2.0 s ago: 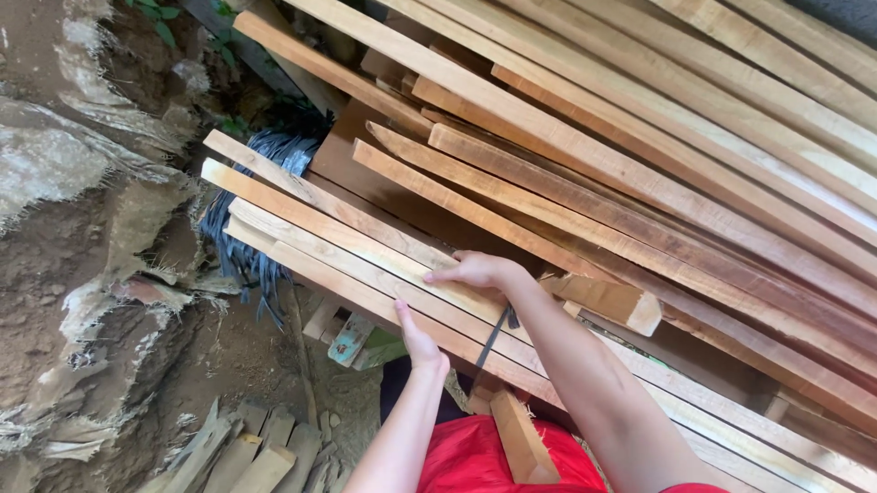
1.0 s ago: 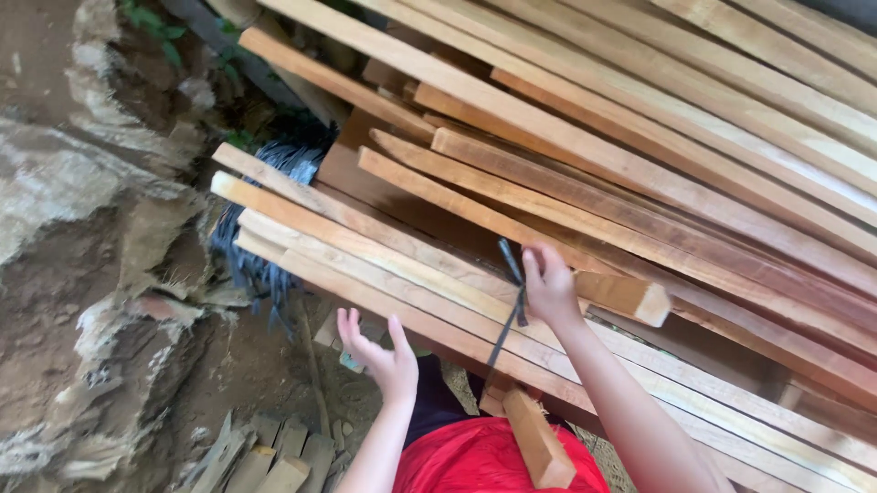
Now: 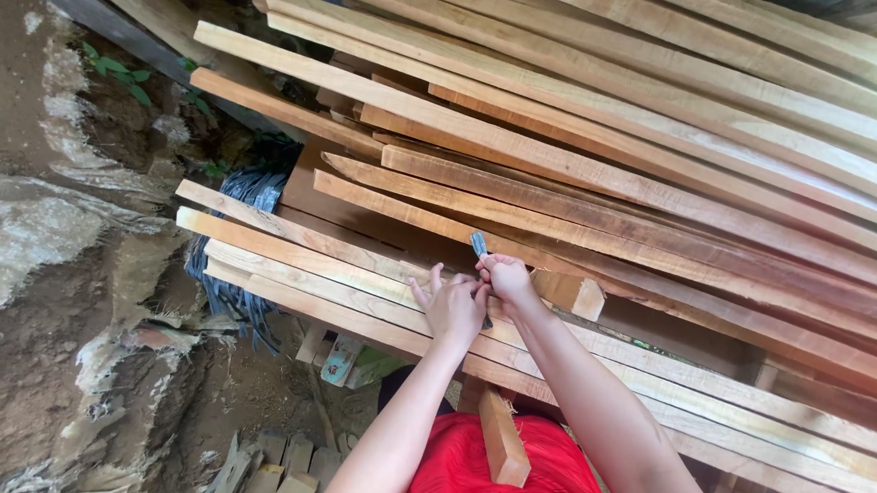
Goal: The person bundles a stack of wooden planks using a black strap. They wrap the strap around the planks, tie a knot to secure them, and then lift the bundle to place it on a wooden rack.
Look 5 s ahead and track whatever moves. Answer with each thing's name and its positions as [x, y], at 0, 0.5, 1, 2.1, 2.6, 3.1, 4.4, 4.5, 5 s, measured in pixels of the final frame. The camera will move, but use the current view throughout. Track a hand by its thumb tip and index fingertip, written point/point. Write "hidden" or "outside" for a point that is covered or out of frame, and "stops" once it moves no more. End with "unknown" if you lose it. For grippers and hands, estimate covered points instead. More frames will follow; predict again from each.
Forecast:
black plastic strap: [484, 285] [477, 303] [475, 295] [485, 292] [479, 296] [481, 299] [477, 307] stops
left hand: [485, 289]/[478, 290] [463, 286]/[469, 279] [455, 290]/[465, 288] [481, 293]/[480, 295] [476, 273]/[476, 278] [480, 290]/[477, 291] [415, 322]/[424, 319] [416, 323]/[425, 318] [419, 335]/[376, 311]
right hand: [484, 258]/[480, 268] [490, 267]/[485, 276] [473, 276]/[474, 285] [487, 253]/[484, 265] [489, 247]/[482, 260] [488, 250]/[483, 262] [446, 310]/[485, 307] [447, 311]/[480, 304] [431, 336]/[430, 291]

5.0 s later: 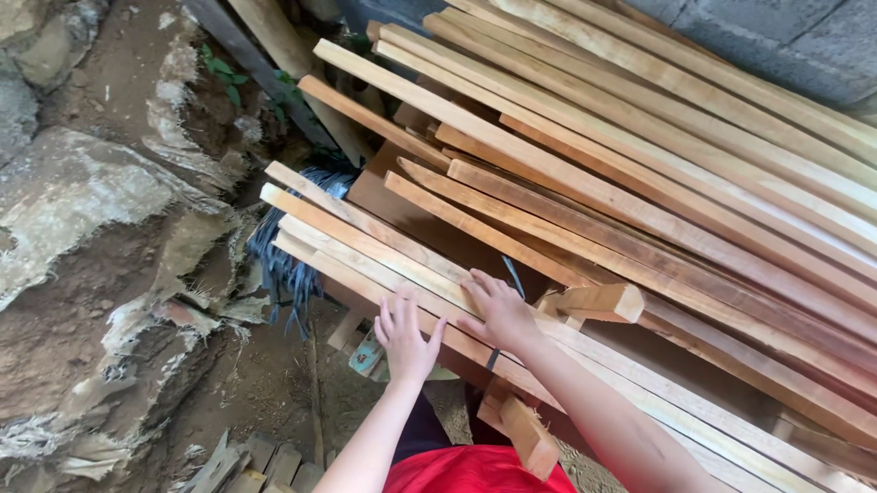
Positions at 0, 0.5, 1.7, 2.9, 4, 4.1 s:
black plastic strap: hidden hidden [298, 266] [311, 283] [540, 332] [524, 343]
left hand: [445, 321]/[412, 291] [373, 326]/[366, 310] [288, 255]/[293, 252] [299, 295]/[305, 300] [462, 362]/[454, 312] [460, 366]/[454, 312]
right hand: [459, 319]/[466, 281] [355, 321]/[358, 307] [307, 262]/[317, 273] [305, 291]/[310, 287] [574, 405]/[573, 395] [569, 411]/[566, 398]

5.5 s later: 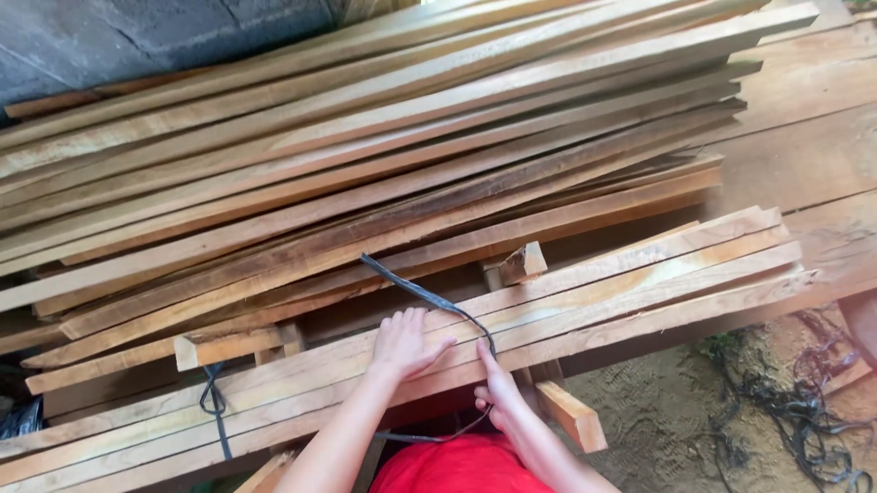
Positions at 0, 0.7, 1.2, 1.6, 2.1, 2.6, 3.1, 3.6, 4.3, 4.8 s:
black plastic strap: [488, 338] [498, 344] [497, 344] [501, 344] [504, 344] [476, 371] [425, 311] [492, 337] [487, 390] [464, 350]
left hand: [454, 341]/[422, 315] [446, 397]/[441, 325] [458, 332]/[434, 318] [462, 398]/[435, 310] [452, 395]/[441, 314] [453, 396]/[451, 318] [451, 401]/[445, 326] [455, 399]/[444, 315] [456, 396]/[446, 316] [465, 390]/[439, 315]
right hand: [481, 344]/[474, 363] [484, 343]/[477, 357] [491, 343]/[472, 360] [491, 340]/[474, 354] [496, 341]/[487, 342] [468, 405]/[486, 421] [428, 325]/[443, 307] [496, 357]/[495, 353] [488, 401]/[483, 400] [474, 377]/[466, 378]

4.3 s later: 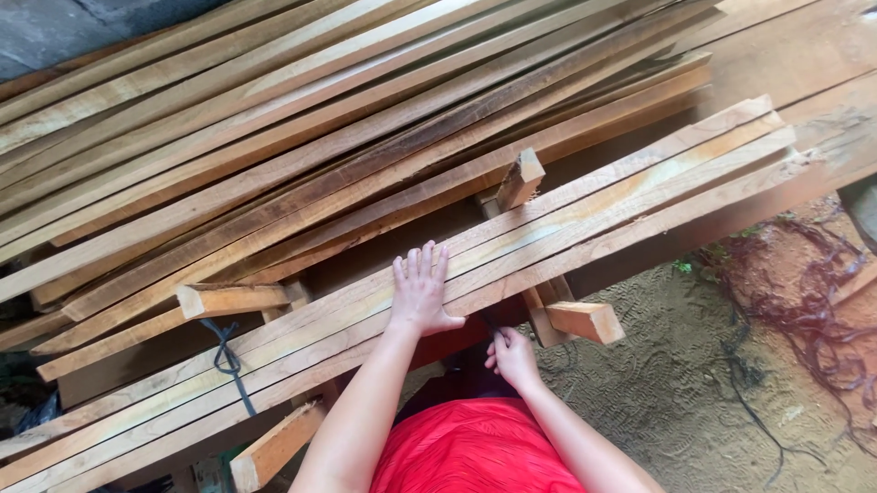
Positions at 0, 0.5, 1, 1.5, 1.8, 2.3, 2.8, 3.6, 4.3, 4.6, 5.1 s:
black plastic strap: [493, 326] [467, 293] [444, 264] [435, 241] [475, 309] [479, 289] [501, 242] [496, 228] [513, 295] [498, 281] [476, 274]
left hand: [461, 324]/[441, 248] [469, 316]/[435, 248] [445, 255]/[433, 266] [434, 207]/[441, 219] [445, 210]/[448, 224] [440, 210]/[447, 225] [428, 160]/[440, 176] [457, 177]/[472, 189] [466, 194]/[479, 202] [473, 230]/[484, 245] [451, 220]/[458, 219]
right hand: [495, 335]/[491, 336] [479, 317]/[472, 320] [475, 327]/[480, 312] [474, 331]/[474, 318] [474, 319]/[481, 329] [471, 263]/[466, 257] [500, 265]/[494, 266] [489, 235]/[478, 245] [542, 248]/[522, 262] [499, 182]/[481, 200] [462, 147]/[448, 162]

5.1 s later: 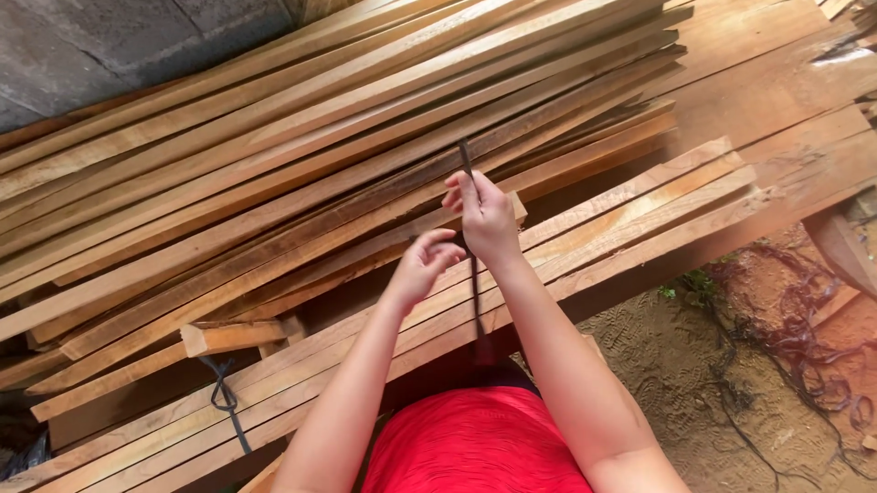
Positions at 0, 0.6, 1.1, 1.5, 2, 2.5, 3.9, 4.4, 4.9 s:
black plastic strap: [476, 294] [493, 303] [489, 225] [494, 298] [483, 284] [472, 255] [440, 246] [440, 252] [444, 247]
left hand: [450, 242]/[456, 241] [450, 242]/[444, 248] [447, 203]/[444, 204] [458, 247]/[465, 252] [463, 266]/[472, 278] [469, 264]/[477, 276] [449, 246]/[456, 254] stops
right hand: [462, 175]/[448, 188] [481, 201]/[465, 208] [484, 225]/[469, 239] [494, 216]/[478, 237] [434, 128]/[426, 151] [482, 291]/[480, 277] [456, 254]/[455, 252] [466, 248]/[465, 255] [455, 265]/[456, 244]

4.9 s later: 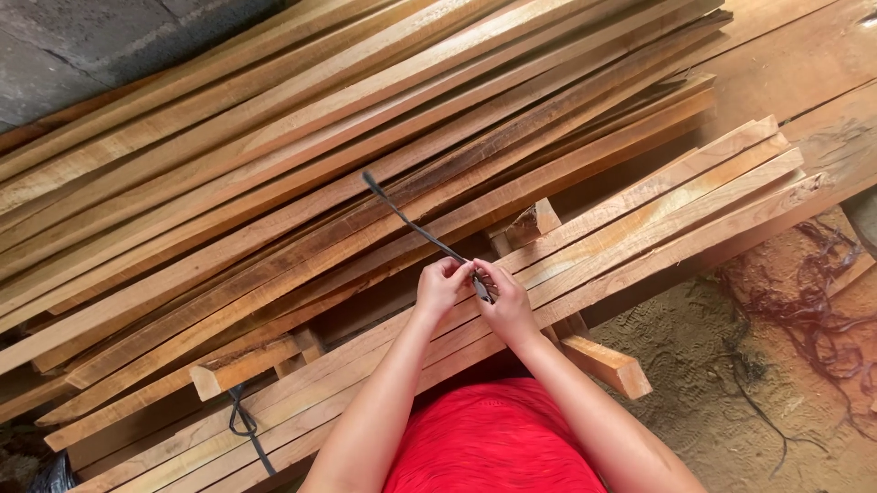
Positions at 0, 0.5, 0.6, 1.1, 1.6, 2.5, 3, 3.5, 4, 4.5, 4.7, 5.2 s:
right hand: [478, 284]/[478, 261] [482, 265]/[480, 261] [482, 267]/[485, 265] [489, 279]/[487, 273] [477, 267]/[474, 258] [479, 290]/[478, 291] stops

